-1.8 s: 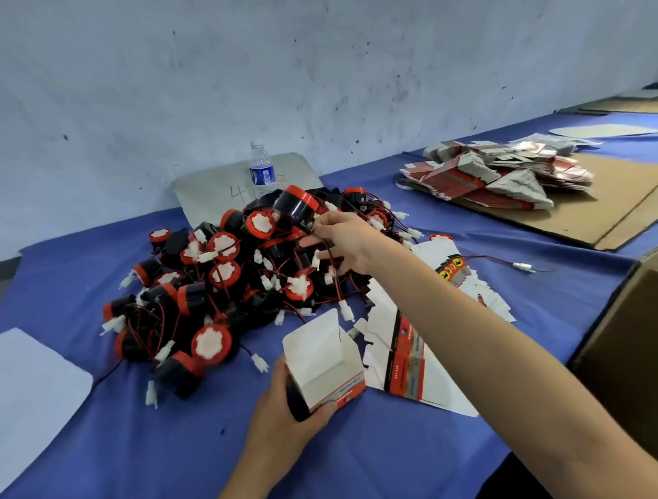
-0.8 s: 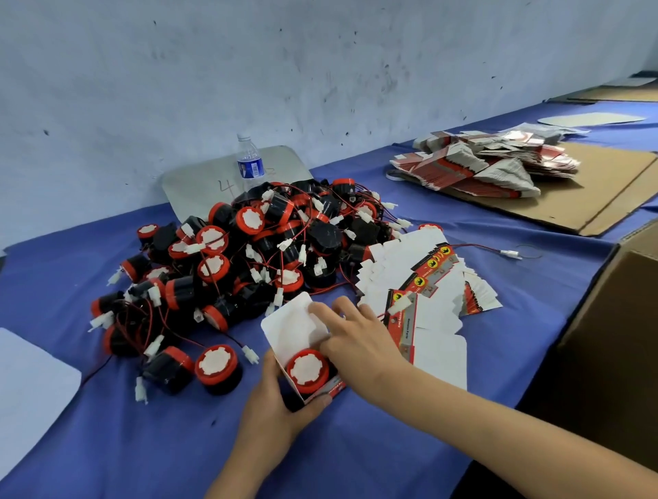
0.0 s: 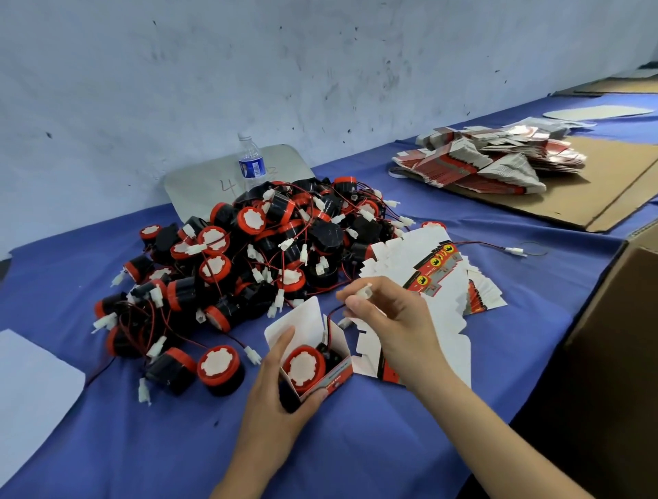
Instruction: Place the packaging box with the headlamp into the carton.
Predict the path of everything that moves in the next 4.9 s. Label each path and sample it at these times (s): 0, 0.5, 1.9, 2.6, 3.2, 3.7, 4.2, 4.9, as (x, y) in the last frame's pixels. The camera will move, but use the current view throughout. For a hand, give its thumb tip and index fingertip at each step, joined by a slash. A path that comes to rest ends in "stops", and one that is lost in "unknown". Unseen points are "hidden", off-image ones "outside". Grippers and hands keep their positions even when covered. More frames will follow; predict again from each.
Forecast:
red and black wired headlamp: (306, 368) (305, 369) (312, 356) hidden hidden hidden hidden hidden
left hand: (331, 392)/(295, 331) (328, 387)/(296, 334) (314, 383)/(316, 347) (305, 393)/(327, 357) (298, 379)/(307, 371) (294, 372)/(301, 361) (295, 374)/(303, 367) unknown
right hand: (347, 299)/(343, 297) (324, 321)/(319, 308) (315, 352)/(322, 357) (334, 301)/(324, 304) (311, 343)/(299, 332) (320, 363)/(310, 353) (330, 360)/(316, 354) unknown

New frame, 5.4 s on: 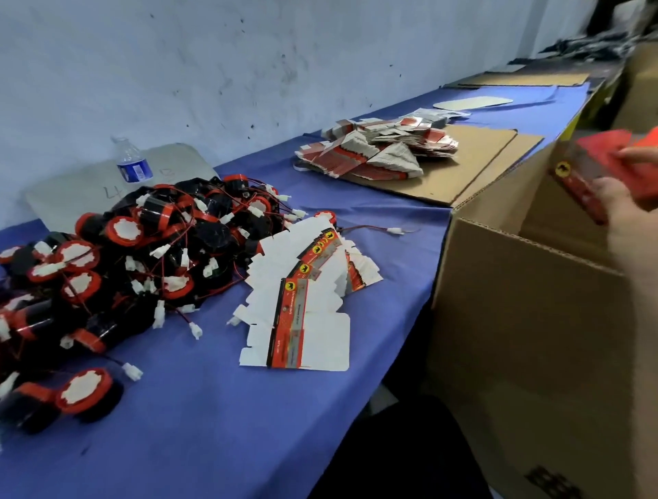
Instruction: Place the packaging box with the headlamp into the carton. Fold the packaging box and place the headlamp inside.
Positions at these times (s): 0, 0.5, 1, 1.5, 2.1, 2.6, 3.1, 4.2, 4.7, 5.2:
red and white packaging box: (293, 325) (293, 325) (291, 320) (249, 323) (234, 339) (231, 331) (218, 343) (200, 368) (215, 374) (211, 380)

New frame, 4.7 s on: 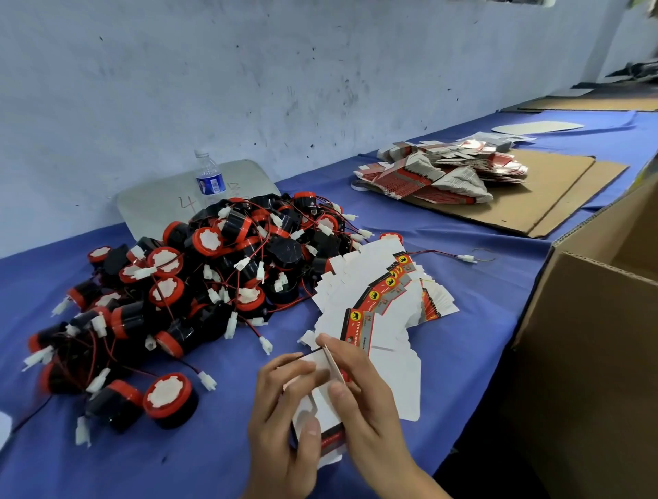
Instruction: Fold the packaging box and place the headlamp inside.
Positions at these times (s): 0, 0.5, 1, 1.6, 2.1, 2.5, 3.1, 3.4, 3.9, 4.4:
red and white packaging box: (321, 401) (313, 407) (317, 403) (315, 402) (317, 404) (323, 400) (342, 382) (291, 463) stops
red and black wired headlamp: (170, 399) (170, 399) (170, 399) (170, 399) (170, 399) (170, 399) (177, 385) (217, 371) (246, 356) (379, 293)
left hand: (311, 400)/(329, 366) (301, 400)/(295, 358) (320, 392)/(293, 341) (301, 390)/(286, 343) (301, 388)/(285, 342) (305, 387)/(290, 340) (201, 381)/(194, 361) (213, 355)/(203, 344) (217, 345)/(225, 344) (265, 372)/(303, 353)
right hand: (329, 369)/(321, 330) (312, 393)/(295, 356) (313, 399)/(289, 369) (302, 445)/(309, 397) (306, 429)/(309, 394) (316, 429)/(320, 383) (350, 348)/(333, 393) (318, 356)/(323, 381) (266, 385)/(276, 322) (378, 311)/(386, 281)

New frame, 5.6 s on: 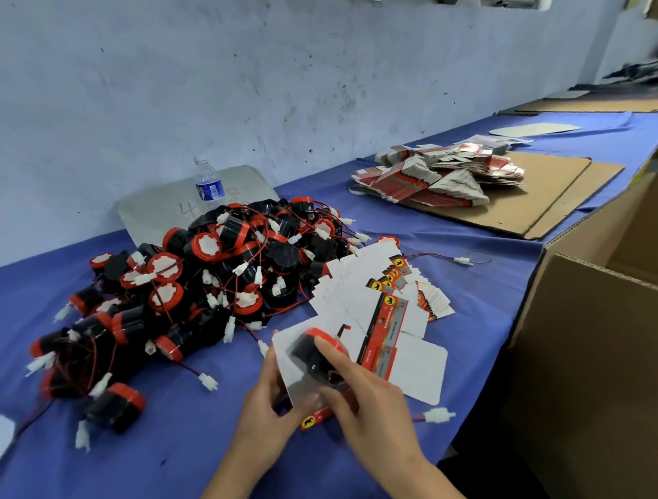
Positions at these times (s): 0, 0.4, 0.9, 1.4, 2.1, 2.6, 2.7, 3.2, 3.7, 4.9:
red and white packaging box: (314, 381) (319, 382) (324, 383) (323, 382) (322, 379) (323, 378) (322, 378) (316, 376) (316, 375) (328, 370)
red and black wired headlamp: (321, 356) (312, 370) (323, 382) (316, 383) (311, 386) (309, 388) (308, 388) (310, 385) (312, 384) (329, 379)
left hand: (322, 399)/(286, 334) (329, 404)/(304, 340) (335, 404)/(313, 349) (335, 406)/(312, 350) (311, 381)/(296, 346) (309, 381)/(293, 349) (310, 381)/(292, 349) (313, 380)/(283, 339) (319, 384)/(278, 337) (333, 411)/(328, 356)
right hand: (317, 388)/(304, 341) (358, 379)/(300, 380) (349, 359)/(328, 349) (341, 361)/(328, 363) (366, 349)/(360, 344) (347, 329)/(339, 302) (344, 330)/(336, 308) (338, 367)/(335, 364) (338, 351)/(345, 367) (355, 410)/(350, 374)

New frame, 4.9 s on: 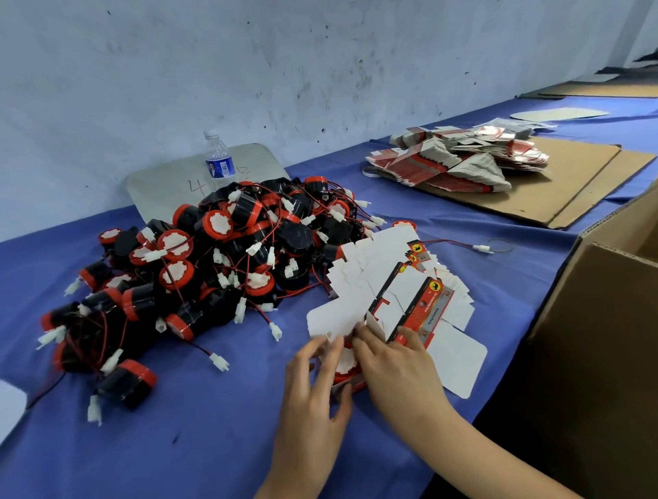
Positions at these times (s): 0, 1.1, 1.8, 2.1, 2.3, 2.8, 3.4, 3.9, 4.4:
red and white packaging box: (342, 355) (354, 351) (324, 344) (322, 344) (322, 345) (325, 348) (321, 354) stops
red and black wired headlamp: (345, 364) (357, 361) (325, 353) (322, 350) (322, 350) hidden hidden hidden hidden
red and white packaging box: (424, 322) (424, 322) (379, 296) (355, 274) (381, 290) (394, 311) stops
stack of flat box blanks: (401, 262) (401, 262) (398, 251) (392, 242) (392, 247) (385, 253) stops
left hand: (347, 396)/(343, 340) (364, 396)/(361, 363) (346, 388)/(334, 362) (349, 397)/(328, 365) (352, 394)/(333, 350) (349, 382)/(330, 356) (343, 366)/(334, 339) (299, 364)/(305, 331) (301, 361)/(310, 337)
right hand: (369, 396)/(365, 360) (386, 378)/(383, 355) (354, 331)/(365, 269) (339, 319)/(344, 268) (350, 303)/(346, 285) (341, 325)/(338, 289) (327, 334)/(316, 331) (323, 362)/(314, 345) (329, 361)/(324, 351)

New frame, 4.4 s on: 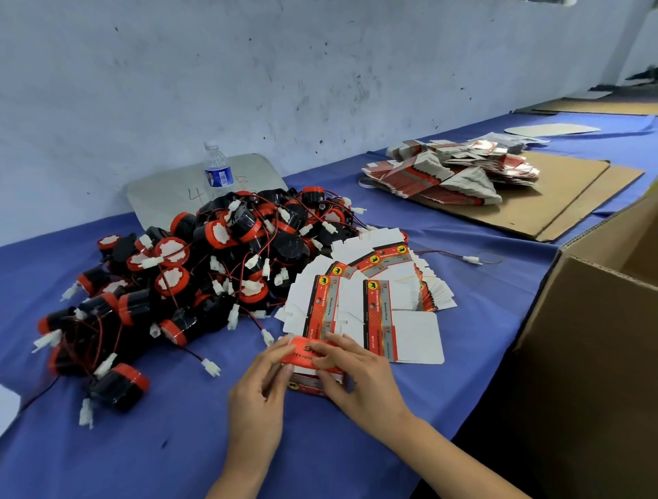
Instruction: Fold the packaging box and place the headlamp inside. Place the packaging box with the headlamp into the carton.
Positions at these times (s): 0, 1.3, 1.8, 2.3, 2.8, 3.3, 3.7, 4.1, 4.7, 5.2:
red and white packaging box: (313, 363) (322, 368) (320, 367) (317, 375) (331, 372) (472, 282) hidden hidden hidden hidden
red and white packaging box: (381, 320) (381, 320) (381, 320) (381, 320) (381, 320) (381, 320) (383, 318) (385, 327) (410, 347) (384, 332)
left hand: (290, 367)/(299, 344) (299, 374)/(307, 364) (299, 376)/(307, 366) (303, 382)/(310, 371) (325, 407)/(319, 353) (383, 356)/(354, 294) (383, 348)/(372, 304) (381, 363)/(377, 316) (367, 327)/(375, 286) (343, 322)/(337, 287)
right hand: (318, 368)/(313, 358) (324, 370)/(325, 367) (313, 366)/(328, 368) (316, 380)/(301, 337) (330, 371)/(323, 350) (495, 272)/(484, 256) outside/(586, 219) (402, 339)/(418, 307) (403, 395)/(395, 282) (398, 359)/(385, 284)

